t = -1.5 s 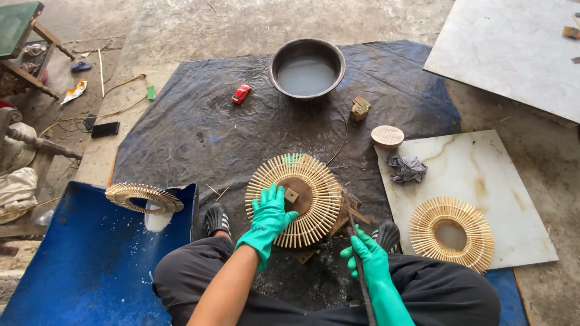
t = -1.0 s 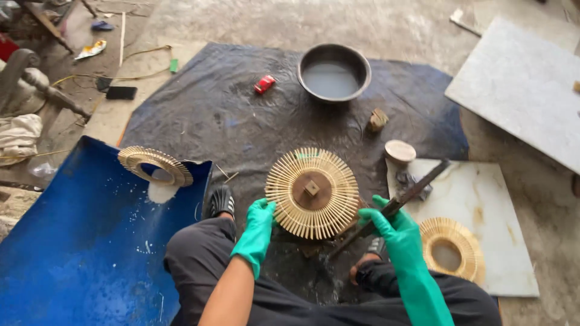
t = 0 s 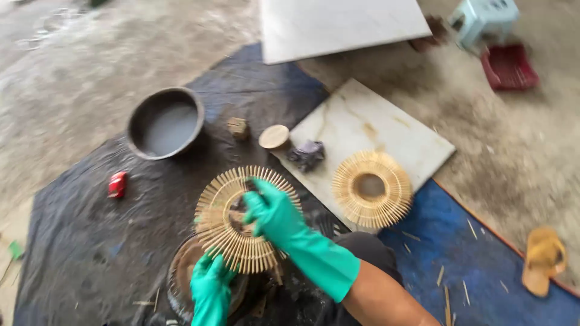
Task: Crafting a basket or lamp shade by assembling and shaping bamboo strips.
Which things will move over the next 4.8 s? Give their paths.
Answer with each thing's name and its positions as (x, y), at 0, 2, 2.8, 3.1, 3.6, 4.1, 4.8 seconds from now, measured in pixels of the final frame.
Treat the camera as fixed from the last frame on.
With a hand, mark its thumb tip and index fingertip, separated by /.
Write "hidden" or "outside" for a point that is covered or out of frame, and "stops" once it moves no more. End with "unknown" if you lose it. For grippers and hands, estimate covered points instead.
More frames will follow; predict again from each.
spoked bamboo ring: (247, 218) hidden (399, 213) stops
spoked bamboo ring: hidden outside (238, 269) (224, 264) (215, 262) (220, 268) (219, 261)
long flat metal blade: (253, 188) hidden (297, 227) (318, 256) (316, 309) (306, 305) (320, 306)
left hand: (218, 258)/(216, 249) outside (202, 324)/(188, 311) (201, 311)/(190, 304) (196, 311)/(185, 303) (208, 309)/(196, 300) (203, 310)/(193, 300)

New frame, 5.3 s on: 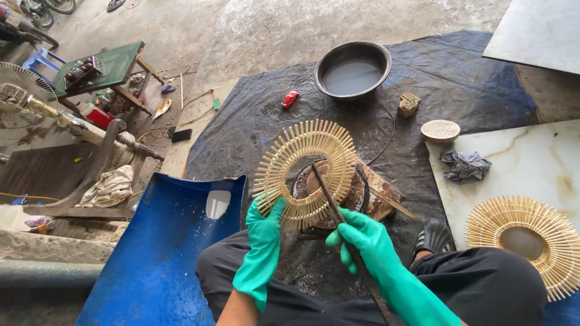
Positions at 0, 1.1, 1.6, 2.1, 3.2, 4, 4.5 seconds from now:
spoked bamboo ring: (305, 174) (303, 179) (308, 181) (306, 176) (305, 178) (312, 180) (312, 186)
long flat metal blade: (352, 245) (348, 255) (354, 256) (357, 257) (355, 247) (368, 262) (358, 259)
right hand: (343, 229)/(335, 212) (339, 234)/(329, 220) (337, 236)/(326, 222) (339, 236)/(329, 222) (344, 227)/(333, 212) (339, 238)/(330, 222) (341, 235)/(328, 220)

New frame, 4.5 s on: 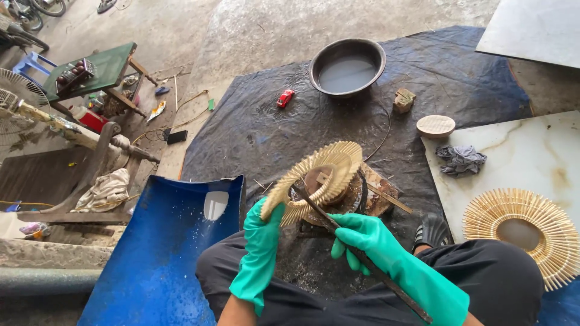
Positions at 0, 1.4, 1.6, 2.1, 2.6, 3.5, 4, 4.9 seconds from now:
spoked bamboo ring: (312, 182) (305, 171) (308, 171) (310, 175) (302, 179) (299, 175) (297, 178) (328, 195)
long flat metal blade: (360, 254) (370, 266) (366, 258) (362, 250) (356, 259) (371, 267) (390, 270) (384, 206)
left hand: (285, 206)/(281, 195) (278, 204)/(274, 193) (279, 204)/(276, 194) (286, 208)/(276, 193) (273, 206)/(269, 197) (275, 206)/(270, 195) (271, 204)/(267, 197) (299, 207)/(283, 196)
right hand: (341, 230)/(329, 215) (344, 223)/(334, 210) (341, 231)/(332, 216) (343, 226)/(329, 214) (337, 236)/(329, 222) (340, 236)/(329, 221) (351, 238)/(339, 222) (369, 194)/(372, 196)

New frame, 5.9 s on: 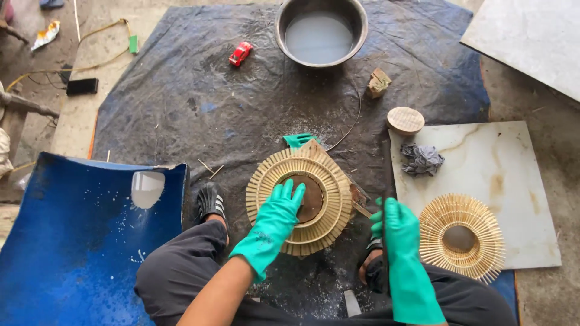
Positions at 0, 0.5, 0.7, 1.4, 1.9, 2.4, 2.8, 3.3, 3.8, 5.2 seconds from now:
long flat metal blade: (387, 213) (367, 265) (367, 266) (394, 288) (392, 284) (435, 238) (364, 261) (350, 261) (372, 269) (366, 265)
right hand: (384, 201)/(376, 206) (365, 242)/(364, 226) (362, 246)/(361, 228) (349, 263)/(346, 247) (360, 263)/(354, 243) (397, 236)/(378, 237) (369, 238)/(372, 220) (349, 239)/(346, 225) (368, 252)/(362, 237) (368, 243)/(363, 231)

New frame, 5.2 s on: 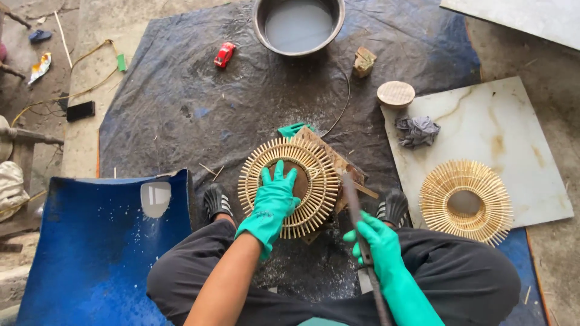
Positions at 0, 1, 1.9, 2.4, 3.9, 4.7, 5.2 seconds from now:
long flat metal blade: (364, 249) (364, 248) (364, 259) (362, 259) (362, 261) (367, 256) (363, 259)
left hand: (297, 206)/(294, 172) (302, 204)/(294, 169) (301, 206)/(302, 171) (304, 204)/(306, 176) (305, 207)/(308, 178) (303, 212)/(312, 189) (309, 201)/(307, 176)
right hand: (363, 228)/(358, 216) (359, 228)/(355, 217) (364, 231)/(359, 221) (361, 231)/(356, 223) (361, 241)/(354, 233) (366, 243)/(360, 236) (358, 248)/(352, 239)

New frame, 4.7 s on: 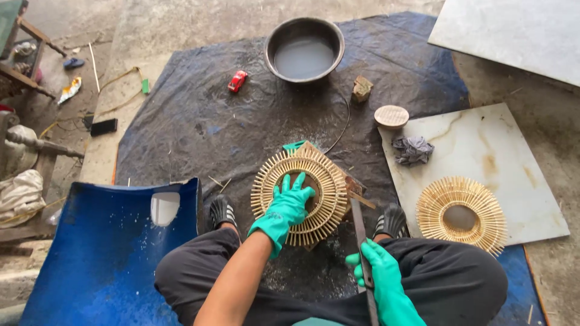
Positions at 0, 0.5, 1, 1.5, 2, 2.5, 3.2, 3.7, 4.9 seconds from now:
spoked bamboo ring: (299, 197) (297, 198) (297, 204) (293, 200) (288, 196) (286, 194) (289, 194) (294, 191) (299, 199)
long flat metal blade: (365, 263) (361, 265) (363, 264) (446, 212) (384, 232) (373, 228) (377, 235) (382, 240) (388, 240)
left hand: (304, 220)/(313, 199) (310, 209)/(308, 186) (311, 213)/(298, 184) (302, 216)/(286, 184) (296, 217)/(286, 183) (297, 209)/(283, 177) (291, 209)/(297, 178) (303, 210)/(298, 177) (302, 213)/(300, 178)
right hand: (364, 250)/(358, 244) (356, 254)/(351, 247) (360, 250)/(357, 243) (397, 214)/(389, 197) (339, 226)/(333, 217) (337, 221)/(334, 209) (339, 223)/(338, 211) (342, 227)/(341, 214) (348, 225)/(347, 214)

